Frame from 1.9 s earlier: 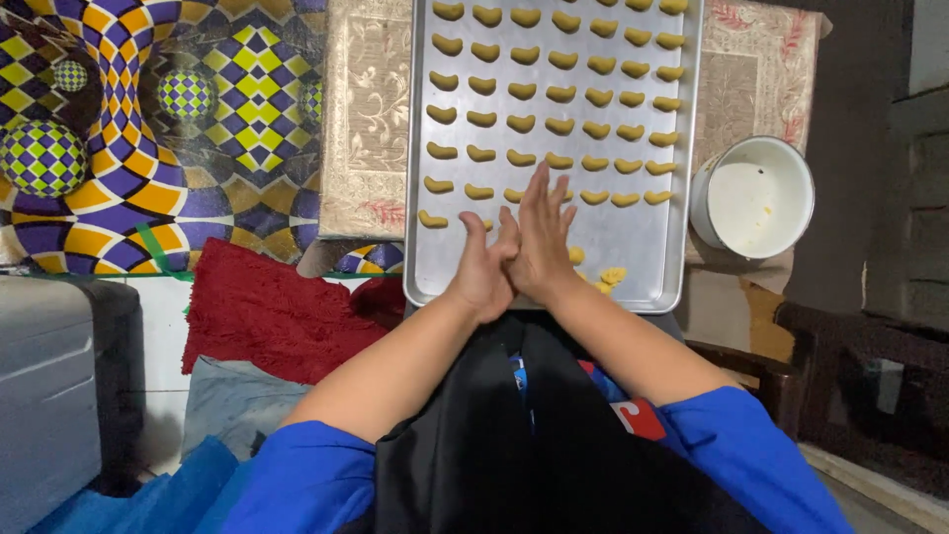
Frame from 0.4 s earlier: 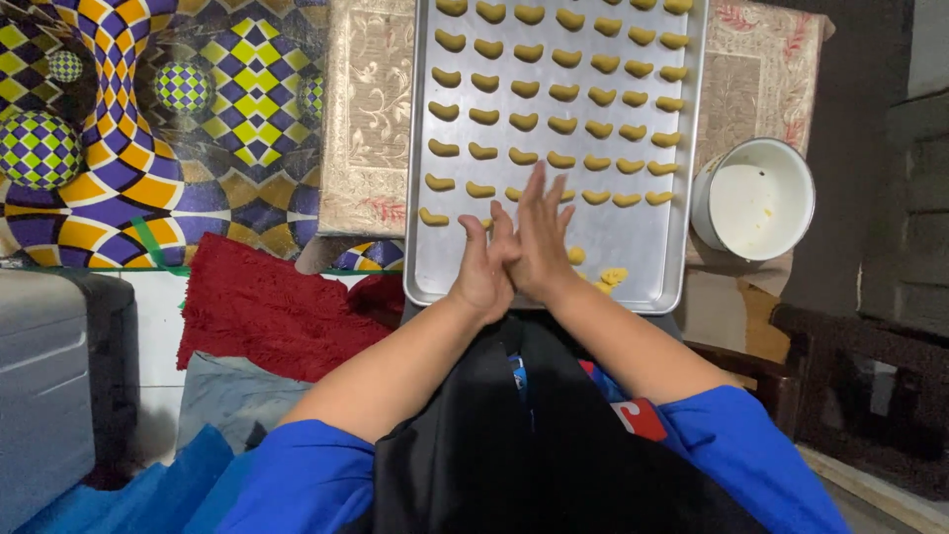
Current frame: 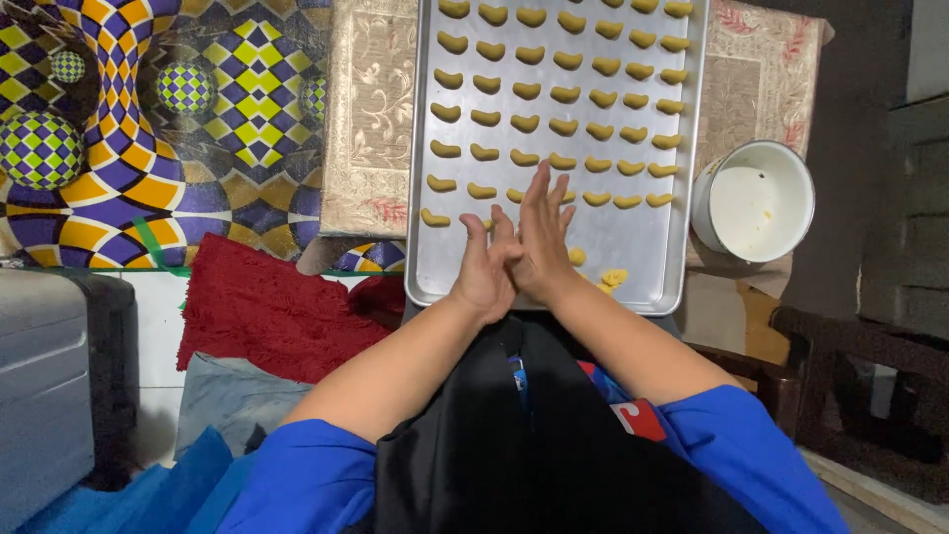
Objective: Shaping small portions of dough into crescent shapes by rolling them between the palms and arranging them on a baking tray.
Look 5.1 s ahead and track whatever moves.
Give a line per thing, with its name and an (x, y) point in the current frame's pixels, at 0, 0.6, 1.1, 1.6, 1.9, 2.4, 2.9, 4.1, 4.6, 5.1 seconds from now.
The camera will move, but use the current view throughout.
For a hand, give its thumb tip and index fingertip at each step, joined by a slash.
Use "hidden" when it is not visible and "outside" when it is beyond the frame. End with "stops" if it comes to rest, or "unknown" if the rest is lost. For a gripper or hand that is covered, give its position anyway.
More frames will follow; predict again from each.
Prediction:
small yellow dough piece: hidden hidden hidden (510, 263) (514, 271) (517, 256) (517, 227) (523, 227) (523, 227) hidden
left hand: (455, 215)/(504, 204) (450, 196)/(523, 191) (448, 202)/(525, 204) (449, 209)/(508, 211) (506, 211)/(497, 209) (507, 207)/(502, 219) (466, 191)/(466, 193) (474, 201)/(474, 198) (513, 222)/(525, 235) (448, 188)/(502, 188)
right hand: (496, 263)/(537, 175) (478, 292)/(508, 198) (507, 237)/(532, 170) (505, 274)/(509, 251) (512, 274)/(509, 263) (521, 261)/(515, 251) (519, 234)/(519, 222) (555, 264)/(547, 247) (529, 279)/(530, 253) (471, 302)/(474, 211)

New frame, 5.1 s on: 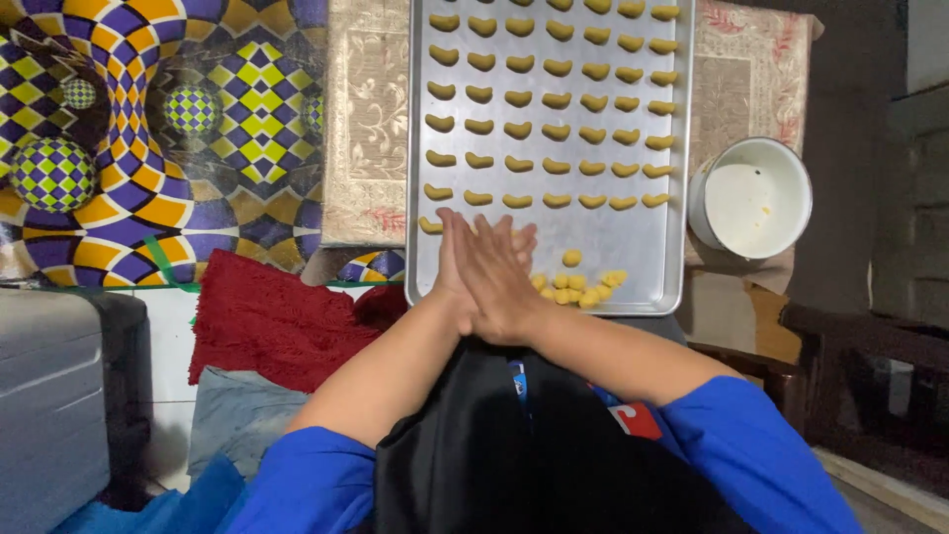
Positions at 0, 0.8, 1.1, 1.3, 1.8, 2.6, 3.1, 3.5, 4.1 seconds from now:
small yellow dough piece: (517, 269) (497, 264) (496, 267) (495, 268) (493, 272) hidden hidden hidden hidden
left hand: (442, 198)/(495, 197) (437, 200)/(514, 204) (437, 205)/(508, 202) (448, 212)/(520, 212) (437, 205)/(517, 199) (450, 211)/(524, 216) (453, 208)/(504, 189) (447, 197)/(513, 190) (451, 209)/(534, 208)
right hand: (467, 308)/(468, 219) (473, 283)/(510, 190) (472, 300)/(499, 208) (475, 292)/(505, 194) (457, 294)/(504, 199) (487, 236)/(528, 176) (468, 317)/(480, 212) (453, 314)/(493, 207) (484, 246)/(527, 176)

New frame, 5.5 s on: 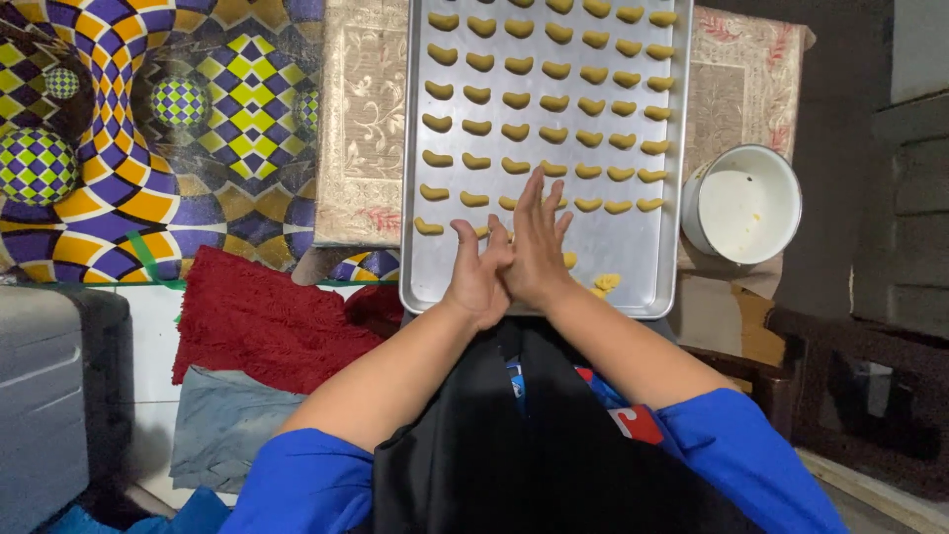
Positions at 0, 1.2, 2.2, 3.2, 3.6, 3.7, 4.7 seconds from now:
left hand: (445, 212)/(509, 209) (525, 234)/(507, 232) (507, 237)/(511, 249) (506, 240)/(495, 240) (505, 241)/(495, 241) (504, 242)/(494, 241) (509, 249)/(497, 244)
right hand: (495, 266)/(527, 179) (506, 295)/(500, 291) (550, 246)/(549, 233) (554, 212)/(559, 191) (543, 212)/(546, 200) (546, 215)/(554, 193) (604, 215)/(608, 204)

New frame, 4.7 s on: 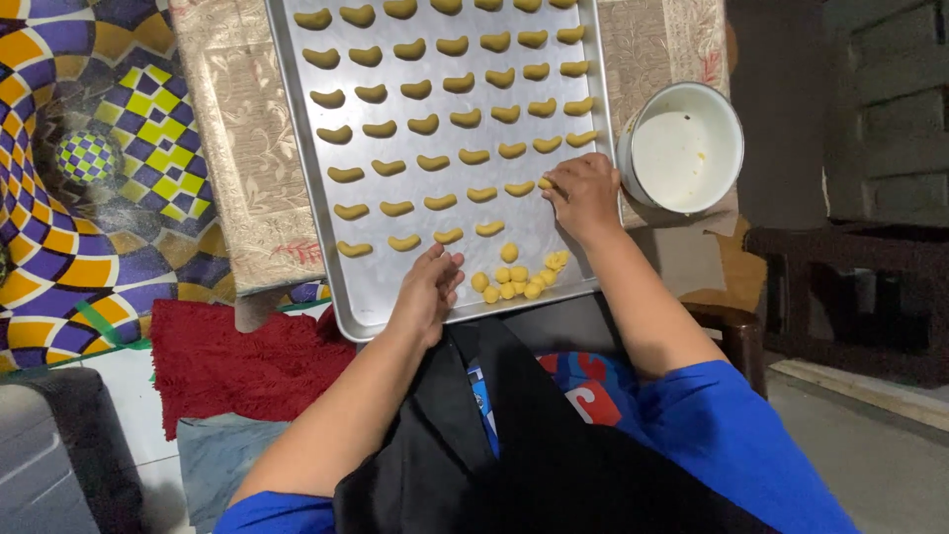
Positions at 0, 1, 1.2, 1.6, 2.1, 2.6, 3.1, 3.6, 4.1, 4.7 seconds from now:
small yellow dough ball: (509, 252) (509, 252) (509, 252) (508, 251) (438, 291) (451, 291) (449, 291) hidden hidden hidden
left hand: (446, 256)/(438, 249) (444, 252)/(433, 243) (443, 252)/(432, 243) (447, 257)/(444, 251) (432, 240)/(464, 248) (439, 242)/(470, 244) (393, 236)/(479, 236) (361, 231)/(454, 220) (386, 270)/(449, 235) (359, 234)/(461, 221)
right hand: (545, 191)/(546, 179) (579, 187)/(571, 170) (521, 224)/(520, 211) (499, 258)/(515, 237) (440, 291)/(435, 277) (460, 288)/(459, 276) (552, 256)/(560, 239) (409, 334)/(395, 239) (428, 280)/(436, 188) (415, 275)/(442, 188)

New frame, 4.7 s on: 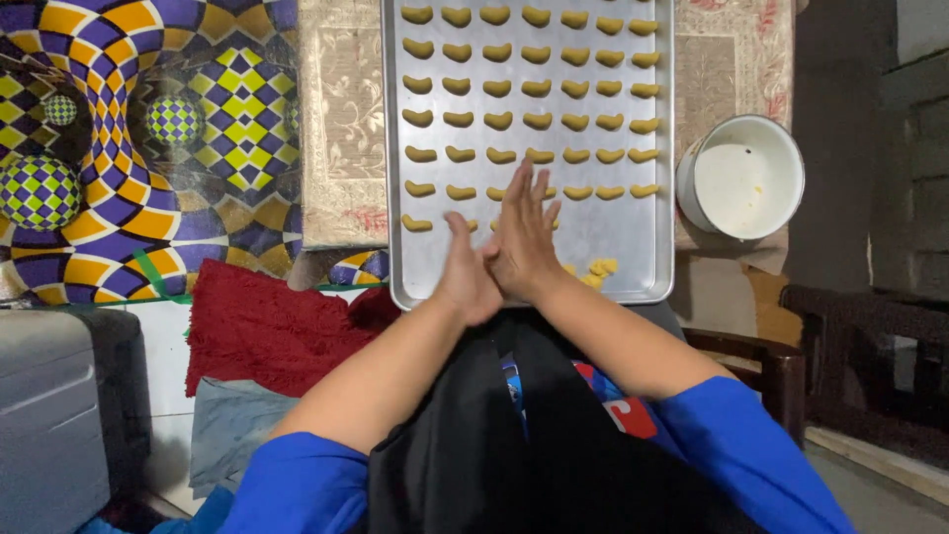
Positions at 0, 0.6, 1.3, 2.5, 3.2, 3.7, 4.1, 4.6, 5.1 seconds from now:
left hand: (434, 200)/(526, 207) (422, 202)/(506, 201) (422, 202)/(502, 197) (439, 205)/(509, 195) (436, 200)/(520, 205) (445, 207)/(526, 218) (438, 210)/(516, 211) (427, 204)/(501, 198) (440, 204)/(517, 206)
right hand: (470, 254)/(513, 173) (461, 307)/(484, 210) (456, 313)/(481, 207) (470, 247)/(522, 172) (465, 242)/(523, 172) (462, 296)/(502, 194) (457, 299)/(497, 199) (469, 292)/(494, 205) (495, 225)/(529, 164)

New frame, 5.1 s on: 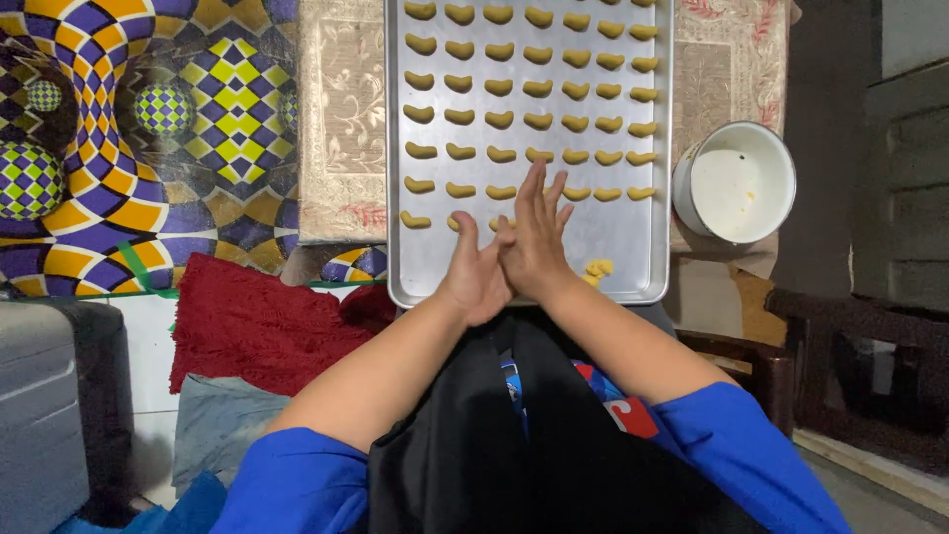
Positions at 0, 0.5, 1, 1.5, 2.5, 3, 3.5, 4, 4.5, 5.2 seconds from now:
left hand: (443, 205)/(518, 209) (441, 191)/(528, 206) (426, 193)/(521, 207) (421, 205)/(513, 194) (439, 194)/(502, 190) (432, 195)/(520, 198) (445, 206)/(517, 212) (438, 195)/(506, 202) (421, 200)/(513, 197) (435, 199)/(506, 200)
right hand: (495, 228)/(531, 168) (463, 274)/(497, 191) (465, 288)/(495, 191) (480, 253)/(505, 183) (453, 298)/(478, 207) (486, 245)/(513, 180) (482, 253)/(509, 184) (455, 305)/(484, 208) (474, 263)/(497, 194) (468, 304)/(495, 208)

